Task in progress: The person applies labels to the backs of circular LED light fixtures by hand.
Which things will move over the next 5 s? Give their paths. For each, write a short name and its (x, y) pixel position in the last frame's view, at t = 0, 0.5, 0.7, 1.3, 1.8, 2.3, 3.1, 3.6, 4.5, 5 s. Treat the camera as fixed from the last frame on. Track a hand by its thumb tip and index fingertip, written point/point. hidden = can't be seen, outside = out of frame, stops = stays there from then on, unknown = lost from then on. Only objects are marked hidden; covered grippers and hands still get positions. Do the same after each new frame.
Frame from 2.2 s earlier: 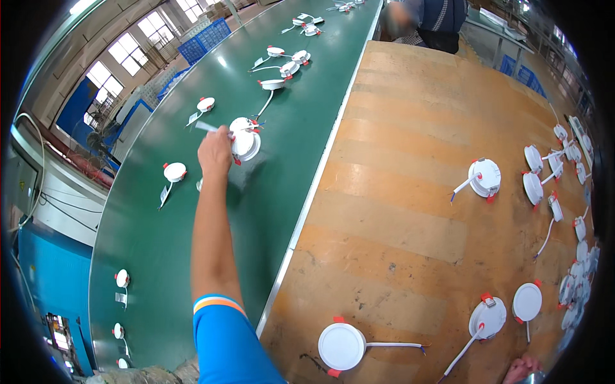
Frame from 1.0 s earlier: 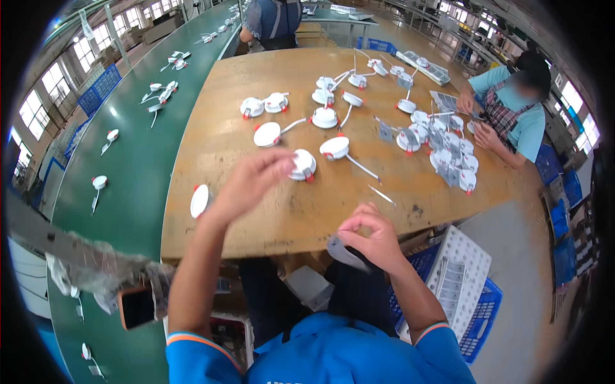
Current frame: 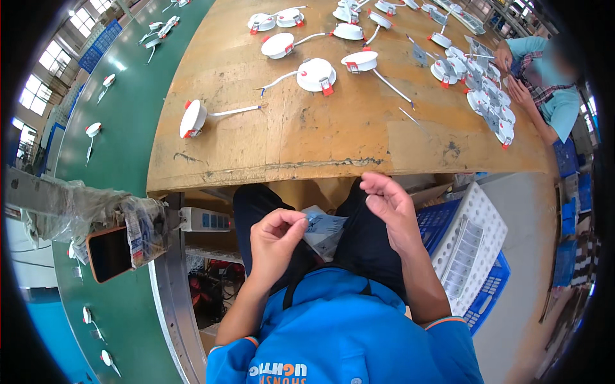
white LED downlight with red clips: (193, 118) (193, 118) (193, 118) (193, 118) (193, 118) (193, 118) (179, 135) (305, 286) (338, 276) (339, 275)
silver printed label: (325, 225) (320, 220) (322, 221) (329, 237) (328, 229) (327, 253) (323, 269) (322, 316) (341, 240) (338, 243)
left hand: (306, 223)/(306, 220) (290, 214)/(291, 209) (286, 213)/(288, 206) (304, 229)/(302, 191) (306, 220)/(309, 217) (220, 157)/(211, 138) (214, 128)/(212, 128) (312, 253)/(316, 246) (340, 258)/(341, 251) (337, 251)/(340, 247)
right hand: (366, 202)/(365, 179) (345, 223)/(346, 219) (345, 225)/(348, 222) (358, 237)/(361, 231) (356, 233)/(361, 227) (361, 256)/(367, 253) (356, 271)/(361, 269) (315, 293)/(316, 285) (356, 235)/(356, 235) (353, 237)/(352, 238)

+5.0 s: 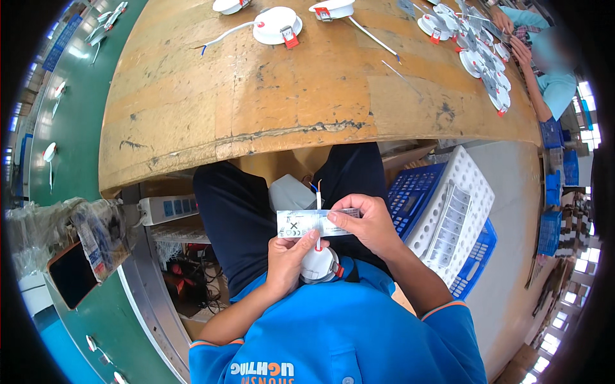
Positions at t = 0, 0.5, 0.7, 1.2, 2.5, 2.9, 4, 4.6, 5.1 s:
left hand: (315, 232)/(318, 226) (314, 231)/(318, 225) (314, 231)/(318, 225) (314, 229)/(318, 225) (312, 235)/(317, 231) (312, 233)/(320, 234) (296, 244)/(299, 231) (296, 249)/(300, 235) (293, 246)/(298, 238)
right hand: (332, 216)/(331, 215) (332, 216)/(332, 214) (332, 216)/(331, 215) (332, 215)/(331, 214) (333, 220)/(329, 216) (356, 173)/(342, 184) (356, 227)/(348, 220) (333, 234)/(333, 230) (334, 229)/(333, 226)

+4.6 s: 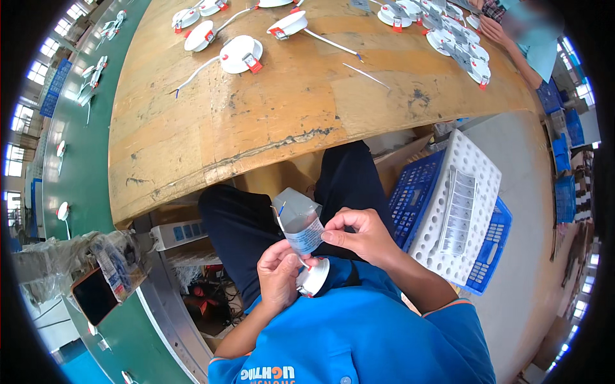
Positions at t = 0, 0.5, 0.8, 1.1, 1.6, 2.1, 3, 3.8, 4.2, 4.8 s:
white LED downlight with red clips: (313, 276) (313, 275) (313, 275) (314, 275) (314, 275) (314, 276) (314, 277) (314, 277) (315, 277) (300, 272)
silver printed label: (305, 236) (303, 232) (304, 233) (303, 233) (302, 232) (303, 233) (299, 235) (302, 237) (303, 237) (276, 215)
right hand: (324, 237)/(325, 234) (325, 233)/(325, 230) (324, 234)/(324, 229) (323, 233)/(323, 229) (322, 232)/(322, 228) (322, 232)/(322, 228) (320, 230)/(323, 225) (321, 226)/(312, 221) (319, 223)/(311, 223) (318, 224)/(309, 216)

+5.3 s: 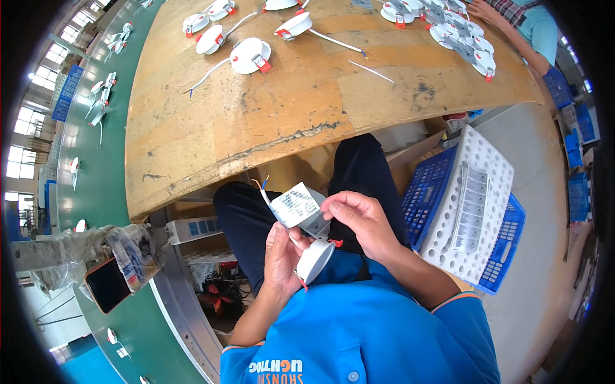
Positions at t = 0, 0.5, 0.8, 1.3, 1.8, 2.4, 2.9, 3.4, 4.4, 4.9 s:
white LED downlight with red clips: (314, 261) (325, 265) (327, 266) (328, 270) (216, 190) (180, 155) (181, 153) (178, 156) (171, 161) (173, 161)
silver printed label: (295, 205) (315, 223) (314, 223) (313, 221) (252, 182) (231, 157) (224, 160) (214, 165) (205, 183) (212, 181)
left hand: (275, 226)/(290, 223) (298, 239)/(303, 240) (298, 241)/(304, 239) (303, 246)/(306, 237) (249, 209)/(238, 209) (213, 167)/(216, 167) (214, 167)/(214, 169) (214, 184)/(203, 178) (219, 198)/(207, 199) (217, 195)/(209, 197)
right hand: (332, 209)/(322, 209) (328, 208)/(320, 211) (327, 209)/(319, 210) (327, 207)/(317, 208) (328, 215)/(324, 211) (311, 164)/(309, 157) (240, 161)/(233, 149) (235, 170)/(232, 165) (227, 188)/(223, 188) (232, 182)/(229, 172)

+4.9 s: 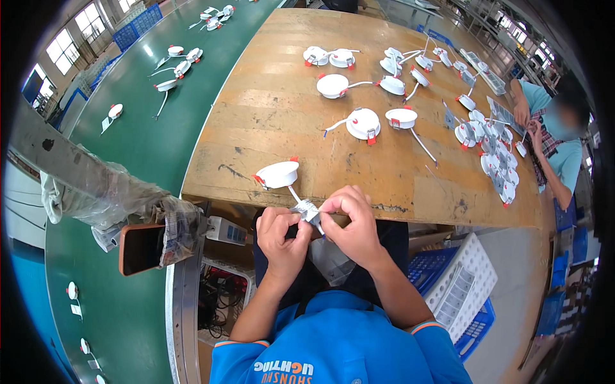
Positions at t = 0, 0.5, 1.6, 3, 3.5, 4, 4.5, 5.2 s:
white LED downlight with red clips: (278, 175) (280, 171) (321, 151) (313, 163) (334, 148) (344, 164) (342, 165) (349, 169)
silver printed label: (307, 210) (308, 205) (332, 194) (325, 204) (348, 195) (359, 211) (356, 211) (350, 211)
white LED downlight with red clips: (166, 85) (166, 85) (166, 85) (166, 85) (166, 85) (159, 97) (132, 83) (379, 37)
left hand: (301, 221)/(296, 221) (311, 224)/(306, 221) (304, 207)/(308, 213) (303, 219)/(314, 215) (233, 161)/(236, 155) (160, 123)/(153, 124) (151, 76)/(154, 76) (154, 96)/(153, 89)
right hand: (324, 219)/(330, 211) (324, 221)/(322, 216) (383, 188)/(383, 170) (335, 175)/(311, 158) (347, 161)/(333, 144) (352, 178)/(344, 161) (352, 176)/(342, 161) (352, 178)/(348, 166)

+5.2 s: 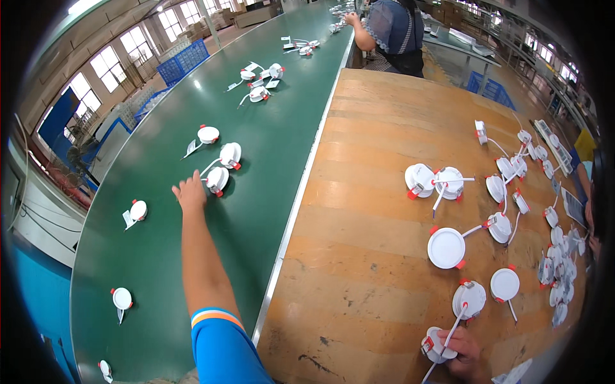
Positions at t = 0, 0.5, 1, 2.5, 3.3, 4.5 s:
white LED downlight with red clips: (439, 345) (423, 336) outside outside outside outside
silver printed label: (429, 382) (426, 381) (459, 383) outside outside outside
pair of white LED downlights: (224, 167) (309, 148) (416, 196) (416, 196) hidden hidden
left hand: (196, 184)/(195, 172) (297, 158)/(289, 150) outside/(435, 381) outside outside outside
right hand: (439, 352)/(440, 344) (431, 347)/(428, 333) outside outside outside outside

